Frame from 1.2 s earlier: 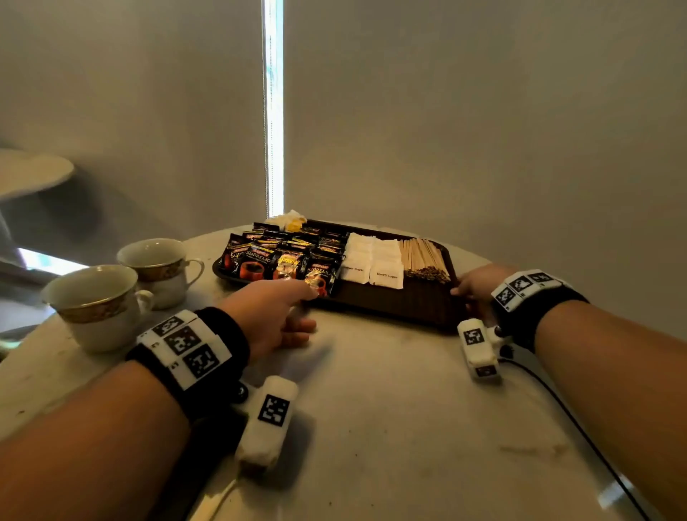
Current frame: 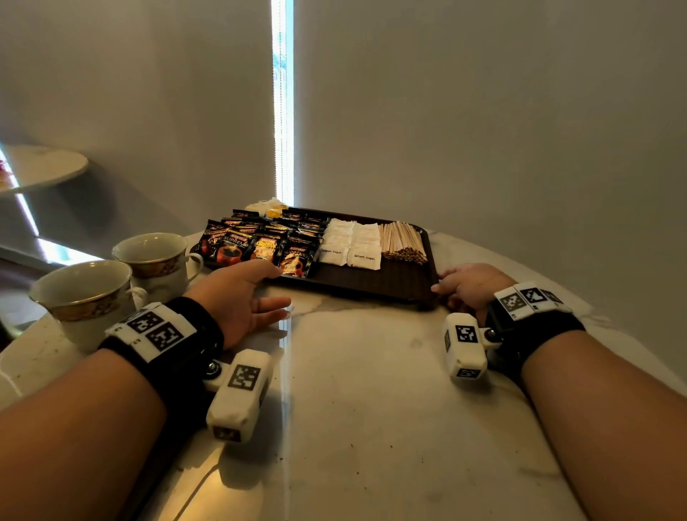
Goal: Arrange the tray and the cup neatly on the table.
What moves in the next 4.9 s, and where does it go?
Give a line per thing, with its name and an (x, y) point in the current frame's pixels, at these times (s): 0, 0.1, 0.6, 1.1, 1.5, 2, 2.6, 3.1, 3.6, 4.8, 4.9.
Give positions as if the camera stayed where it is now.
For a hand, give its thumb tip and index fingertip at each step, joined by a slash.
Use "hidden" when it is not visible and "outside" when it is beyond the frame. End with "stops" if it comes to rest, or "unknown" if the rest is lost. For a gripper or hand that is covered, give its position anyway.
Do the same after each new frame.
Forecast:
white teacup with gold band: (88, 303) (88, 303) (88, 303) (88, 303) (88, 303) (88, 303) (109, 259) (406, 187) (485, 259) stops
white teacup with gold band: (152, 265) (152, 265) (152, 265) (152, 265) (152, 265) (152, 265) (233, 240) (541, 262) (538, 275) (538, 263) (536, 262)
left hand: (284, 271)/(271, 266) (282, 270)/(269, 266) (282, 272)/(267, 265) (271, 231)/(274, 241) (131, 285)/(150, 298) (149, 293)/(162, 292) (138, 261)/(154, 261) (397, 203)/(398, 204) (476, 265)/(477, 270) (506, 284)/(488, 264) (506, 285)/(486, 262)
right hand: (436, 290)/(437, 284) (432, 290)/(436, 286) (431, 290)/(433, 285) (445, 264)/(457, 271) (242, 264)/(247, 274) (184, 256)/(193, 265) (264, 233)/(260, 235) (550, 272)/(534, 270) (545, 284)/(528, 285) (514, 280)/(512, 273) (515, 279)/(511, 269)

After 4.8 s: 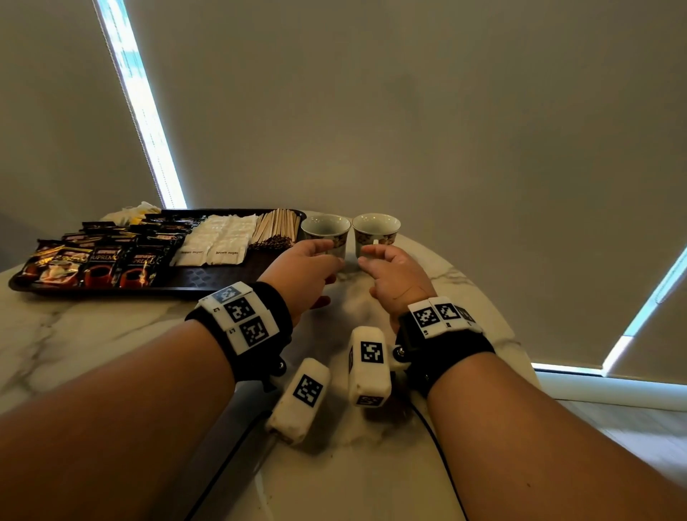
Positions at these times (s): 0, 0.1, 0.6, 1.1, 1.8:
left hand: (342, 261)/(334, 243) (342, 262)/(332, 242) (340, 263)/(324, 244) (341, 265)/(328, 242) (40, 347)/(47, 306)
right hand: (359, 254)/(358, 248) (359, 254)/(361, 244) (358, 254)/(368, 246) (358, 257)/(365, 248) (377, 265)/(384, 265)

